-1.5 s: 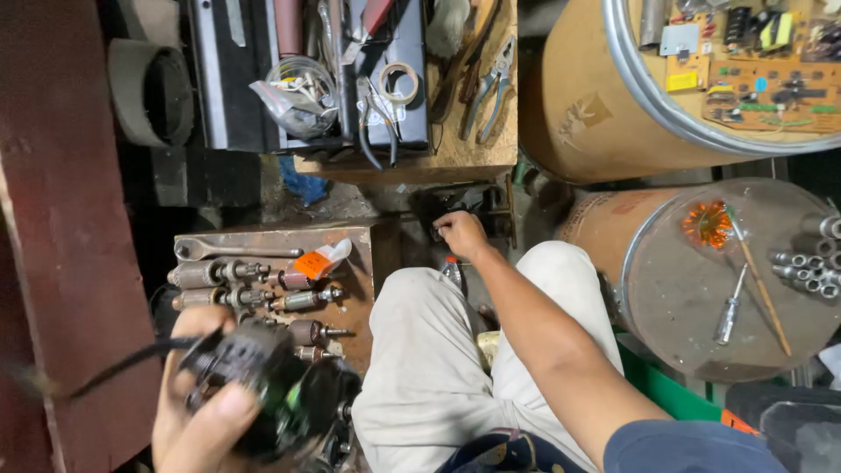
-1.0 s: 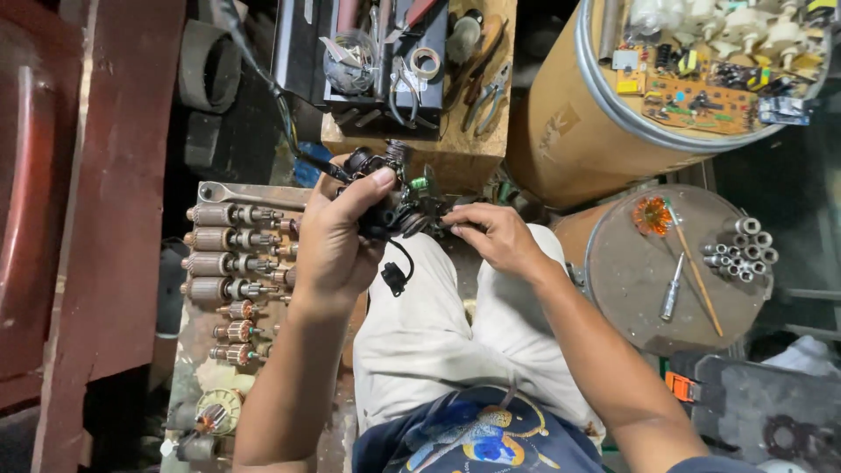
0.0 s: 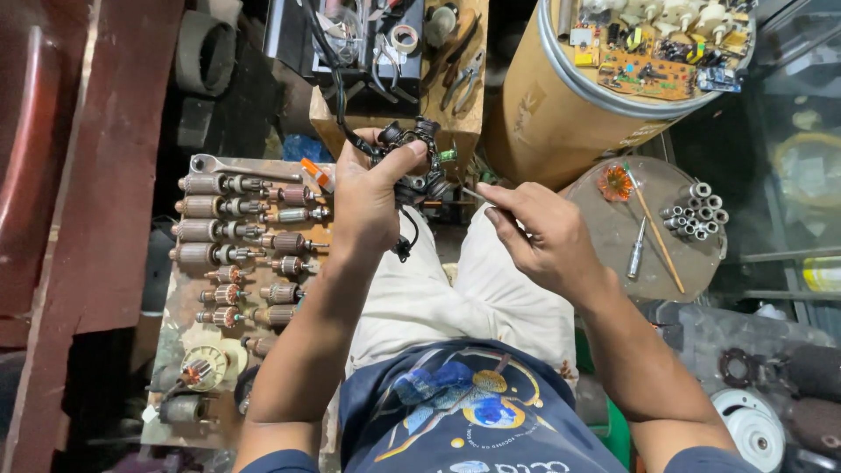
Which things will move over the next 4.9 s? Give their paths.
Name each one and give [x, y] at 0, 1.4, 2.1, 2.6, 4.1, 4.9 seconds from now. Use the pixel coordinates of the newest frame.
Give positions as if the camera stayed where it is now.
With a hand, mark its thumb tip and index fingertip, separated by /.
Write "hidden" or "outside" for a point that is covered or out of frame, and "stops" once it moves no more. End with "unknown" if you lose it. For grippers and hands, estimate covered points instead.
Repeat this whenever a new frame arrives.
black stator coil with cable: [415, 164] [430, 208] [421, 205] stops
thin wire-winding tube: [484, 198] [492, 193] [484, 199] [490, 220] [483, 239] [481, 247]
left hand: [415, 142]/[389, 139] [438, 195]/[413, 187] [428, 189]/[405, 181] [425, 201]/[401, 190] stops
right hand: [491, 208]/[477, 190] [500, 197]/[492, 187] [483, 200]/[475, 198] [494, 223]/[485, 220] [490, 241]/[481, 242] [487, 247]/[480, 250]

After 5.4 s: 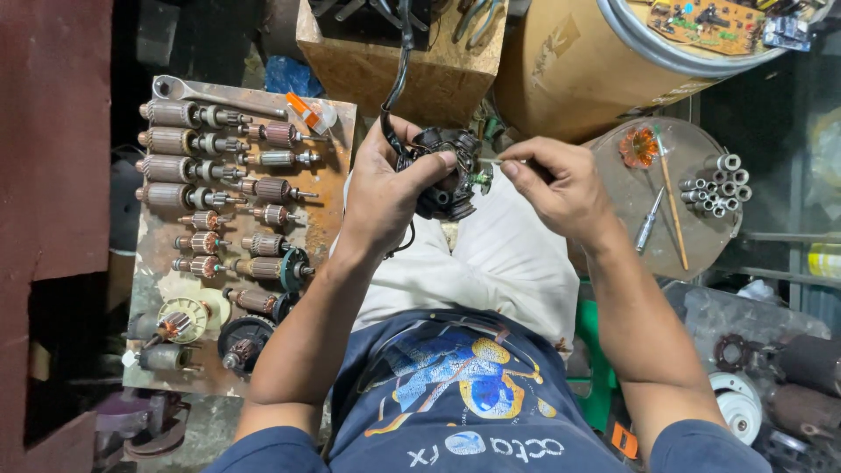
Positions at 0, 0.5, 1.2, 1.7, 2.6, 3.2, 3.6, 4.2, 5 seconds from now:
thin wire-winding tube: [502, 160] [525, 162] [510, 199] [497, 195] [497, 207] [504, 185] [518, 161] [513, 166] [516, 154]
left hand: [450, 158]/[425, 146] [444, 152]/[416, 138] [439, 149]/[412, 135] [447, 151]/[422, 140] [441, 149]/[414, 137] [445, 156]/[423, 145] [449, 164]/[423, 151] stops
right hand: [508, 163]/[501, 166] [525, 167]/[518, 165] [521, 202]/[512, 203] [499, 198]/[492, 200] [503, 209]/[493, 211] [504, 188]/[496, 192] [524, 166]/[514, 167] [519, 169]/[512, 170] [524, 160]/[516, 161]

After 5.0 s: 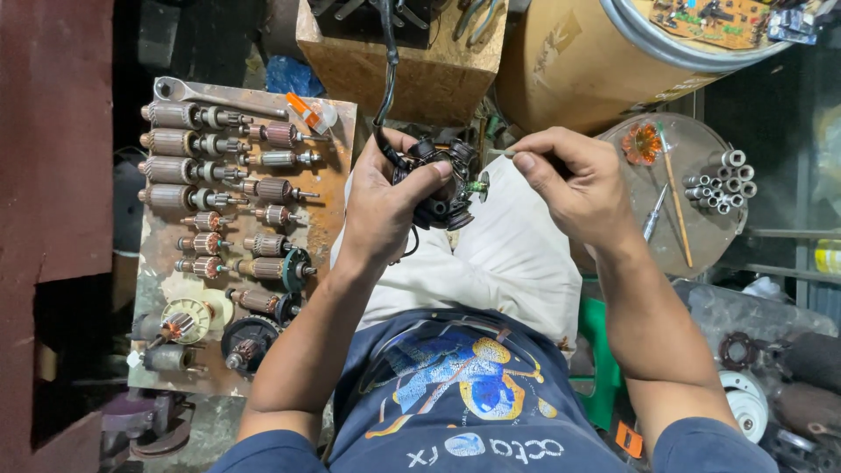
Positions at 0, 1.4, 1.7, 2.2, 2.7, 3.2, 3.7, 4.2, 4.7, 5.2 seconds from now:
thin wire-winding tube: [514, 152] [502, 170] [497, 209] [495, 197] [507, 170] [514, 174] [505, 198] [497, 209] [498, 205] [496, 200]
right hand: [521, 158]/[514, 159] [509, 173]/[499, 177] [509, 212]/[499, 219] [500, 201]/[492, 207] [516, 174]/[507, 177] [525, 176]/[515, 184] [515, 200]/[504, 206] [507, 211]/[501, 219] [507, 207]/[498, 215] [506, 203]/[497, 209]

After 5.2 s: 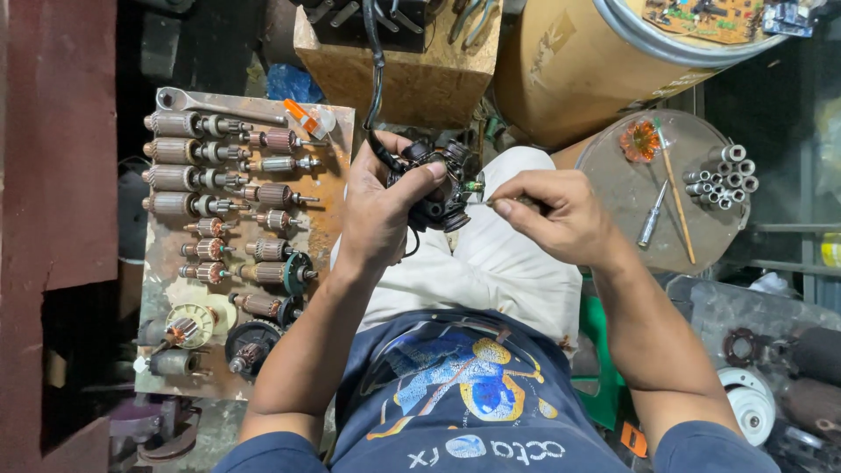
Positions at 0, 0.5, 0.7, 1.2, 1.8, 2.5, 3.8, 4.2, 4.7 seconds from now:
black stator coil with cable: [436, 184] [439, 188] [432, 182] [431, 182] [427, 192] [444, 201] [428, 182] [440, 192] [431, 182]
thin wire-winding tube: [493, 201] [499, 187] [498, 199] [496, 202] [493, 205] [502, 186] [494, 195] [503, 178] [493, 194]
left hand: [438, 169]/[415, 156] [442, 171]/[418, 158] [437, 170]/[412, 156] [437, 169]/[411, 155] [434, 177]/[408, 167] [449, 184]/[425, 171] [430, 165]/[404, 154] [444, 177]/[418, 163] [432, 165]/[407, 154]
right hand: [502, 203]/[494, 209] [503, 190]/[497, 197] [507, 201]/[499, 210] [505, 205]/[496, 211] [500, 208]/[492, 214] [509, 188]/[504, 198] [504, 201]/[497, 201] [510, 178]/[505, 182] [499, 197]/[492, 199]

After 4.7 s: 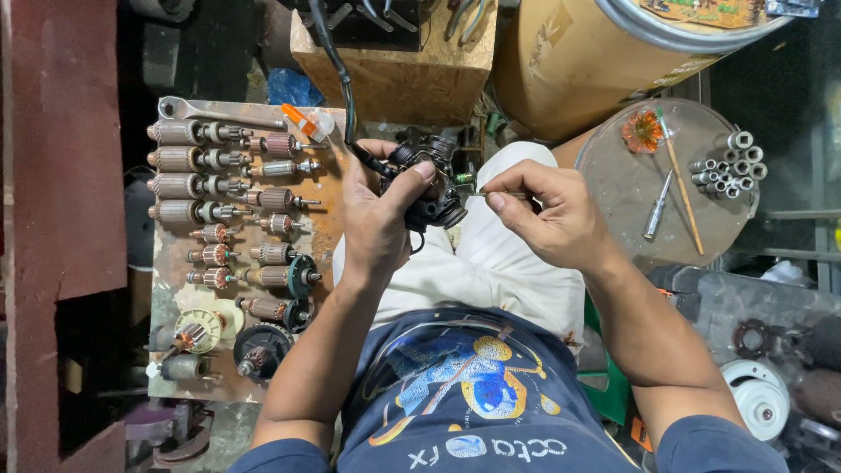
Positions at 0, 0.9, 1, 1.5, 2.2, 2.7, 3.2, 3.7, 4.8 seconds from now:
black stator coil with cable: [427, 183] [439, 199] [434, 196] [427, 189] [429, 190] [427, 189] [437, 198] [427, 189] [434, 201]
left hand: [427, 165]/[402, 156] [440, 183]/[416, 170] [435, 179]/[416, 168] [430, 174]/[402, 162] [430, 174]/[409, 163] [428, 171]/[401, 159] [438, 182]/[413, 169] [422, 174]/[406, 164] [438, 187]/[416, 173]
right hand: [494, 196]/[488, 198] [503, 183]/[500, 186] [497, 188]/[493, 191] [496, 203]/[491, 208] [491, 195]/[489, 198] [497, 200]/[492, 205] [503, 182]/[496, 187] [491, 193]/[485, 193] [499, 186]/[494, 192]

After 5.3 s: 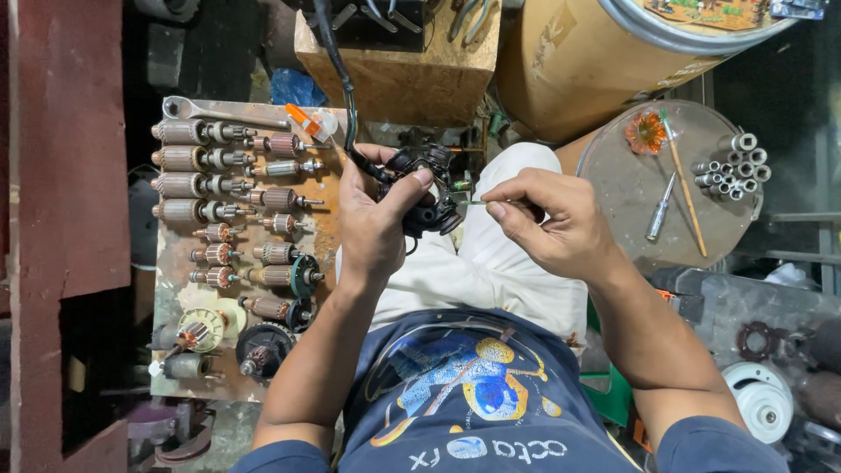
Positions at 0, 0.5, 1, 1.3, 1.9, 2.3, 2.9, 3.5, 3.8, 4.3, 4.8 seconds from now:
black stator coil with cable: [423, 189] [435, 200] [421, 190] [435, 200] [427, 195] [428, 195] [434, 198] [437, 199] [427, 190] stops
thin wire-winding tube: [486, 201] [498, 181] [489, 202] [494, 180] [494, 194] [487, 196] [493, 188] [492, 183] [494, 196] stops
left hand: [425, 174]/[398, 161] [443, 186]/[413, 171] [424, 176]/[395, 164] [441, 185]/[414, 170] [432, 181]/[402, 168] [430, 180]/[403, 166] [433, 180]/[408, 168] [438, 183]/[412, 170] [429, 174]/[401, 163] stops
right hand: [493, 204]/[488, 209] [507, 182]/[502, 187] [500, 203]/[492, 207] [502, 182]/[496, 183] [504, 195]/[497, 198] [495, 194]/[489, 199] [498, 188]/[493, 193] [500, 184]/[493, 187] [504, 199]/[497, 201] [498, 201]/[493, 206] [499, 202]/[493, 206]

